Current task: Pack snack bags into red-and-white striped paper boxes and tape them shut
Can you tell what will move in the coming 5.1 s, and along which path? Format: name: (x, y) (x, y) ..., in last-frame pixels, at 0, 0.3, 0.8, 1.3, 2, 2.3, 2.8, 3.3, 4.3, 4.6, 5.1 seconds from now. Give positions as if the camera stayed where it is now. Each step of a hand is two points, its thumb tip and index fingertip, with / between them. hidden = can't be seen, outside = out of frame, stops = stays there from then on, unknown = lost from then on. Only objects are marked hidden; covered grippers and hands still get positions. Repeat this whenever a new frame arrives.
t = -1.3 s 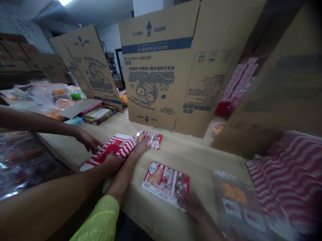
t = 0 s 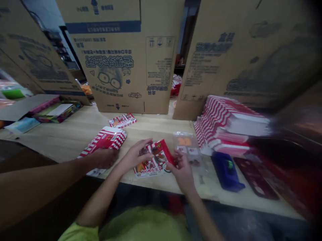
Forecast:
filled red-and-white striped snack box: (152, 159) (161, 161) (162, 155) (163, 154) (165, 155) (163, 157) (162, 155) (162, 155) (152, 148) (149, 147) (151, 145)
left hand: (150, 155)/(151, 139) (162, 153)/(165, 147) (154, 151)/(155, 145) (156, 148)/(156, 142) (157, 147)/(157, 142) (156, 152)/(155, 146) (155, 152)/(155, 145) (155, 153)/(155, 146) (145, 134)/(140, 131) (141, 134)/(136, 132) (137, 138)/(137, 136)
right hand: (167, 162)/(174, 151) (175, 163)/(182, 150) (237, 178)/(238, 182) (244, 183)/(244, 187) (217, 171)/(215, 164) (170, 143)/(164, 134) (159, 143)/(154, 139) (159, 145)/(158, 143) (240, 176)/(239, 181) (235, 175)/(237, 180) (240, 189)/(237, 192)

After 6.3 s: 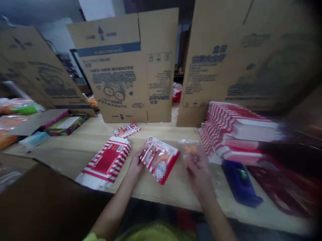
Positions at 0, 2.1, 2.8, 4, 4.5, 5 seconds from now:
filled red-and-white striped snack box: (159, 159) (126, 129) stops
left hand: (146, 148)/(146, 149) (121, 125)/(120, 126) (125, 129)/(123, 130) (143, 149)/(141, 145) (118, 145)/(112, 142) (113, 145)/(103, 140)
right hand: (187, 159)/(191, 154) (169, 146)/(174, 145) (172, 150)/(175, 148) (266, 195)/(279, 200) unknown

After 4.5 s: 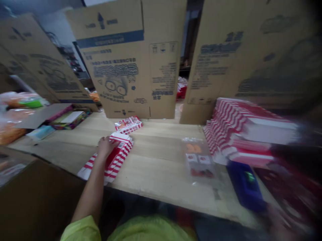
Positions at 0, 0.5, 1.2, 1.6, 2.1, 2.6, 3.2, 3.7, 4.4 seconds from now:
empty red-and-white striped paper box: (109, 155) (105, 155) (147, 164) (154, 173) (155, 173) (158, 180) (162, 186) stops
left hand: (119, 141)/(112, 138) (113, 141)/(103, 136) (161, 160)/(162, 152) (155, 174)/(160, 169) (150, 183)/(158, 158) (162, 205)/(158, 168) (160, 187)/(159, 164) (161, 188)/(157, 170) (156, 177)/(156, 166)

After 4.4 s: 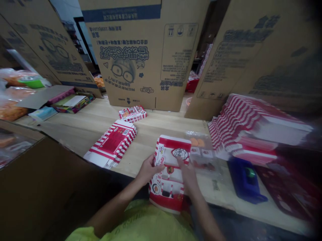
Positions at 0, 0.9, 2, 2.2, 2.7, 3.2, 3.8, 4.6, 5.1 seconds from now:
empty red-and-white striped paper box: (170, 173) (164, 175) (165, 178) (165, 177) (162, 178) (164, 161) (161, 176) stops
left hand: (164, 165)/(163, 156) (156, 154)/(153, 141) (157, 147)/(155, 151) (157, 147)/(156, 141) (146, 147)/(163, 144) (160, 149)/(162, 144) (155, 154)/(152, 146) (153, 150)/(152, 148) (156, 147)/(153, 150)
right hand: (178, 157)/(178, 153) (176, 157)/(184, 146) (179, 151)/(182, 148) (179, 152)/(181, 145) (181, 144)/(186, 138) unknown

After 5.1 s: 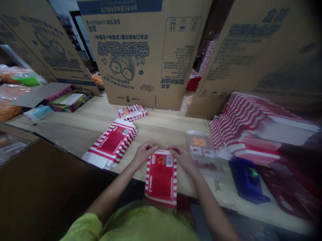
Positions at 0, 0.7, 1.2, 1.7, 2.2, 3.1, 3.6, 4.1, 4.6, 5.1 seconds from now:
empty red-and-white striped paper box: (162, 178) (162, 180) (162, 181) (162, 180) (162, 180) (162, 150) (173, 145) (171, 144) (172, 145) (181, 147)
left hand: (157, 147)/(154, 151) (159, 148)/(155, 148) (157, 149)/(156, 149) (158, 151)/(157, 151) (156, 158)/(159, 150) (153, 138)/(152, 131) (162, 140)/(164, 133) (160, 140)/(161, 132) (160, 141)/(161, 133) (172, 158)/(183, 152)
right hand: (169, 150)/(169, 149) (170, 148)/(172, 151) (170, 150)/(172, 152) (171, 154)/(172, 154) (171, 160)/(170, 153) (246, 170)/(241, 168) (275, 196)/(268, 197) (277, 198)/(275, 205) (277, 201)/(280, 207) (209, 160)/(205, 162)

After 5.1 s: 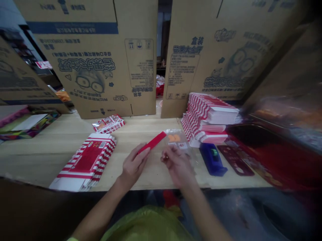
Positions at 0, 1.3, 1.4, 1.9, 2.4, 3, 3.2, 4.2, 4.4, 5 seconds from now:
empty red-and-white striped paper box: (150, 145) (147, 152) (147, 150) (141, 161) (141, 168) (140, 174) (138, 174) (146, 201) stops
clear plastic snack bag: (177, 143) (177, 143) (177, 143) (177, 147) (174, 147) (175, 146) (179, 149) (195, 201) (198, 203) (195, 208)
left hand: (146, 156)/(151, 149) (143, 186)/(146, 169) (138, 188)/(137, 152) (134, 163)/(137, 157) (133, 159)/(137, 162) (131, 165)/(134, 167) (129, 165)/(133, 166) (139, 182)/(141, 187) (140, 183)/(142, 183) (142, 184)/(142, 183)
right hand: (168, 149)/(168, 152) (164, 151)/(160, 149) (159, 155)/(159, 150) (181, 146)/(188, 145) (179, 148)/(183, 151) (177, 147)/(180, 144) (184, 148)/(184, 144) (189, 191)/(180, 188) (192, 194)/(184, 193) (188, 197)/(180, 197)

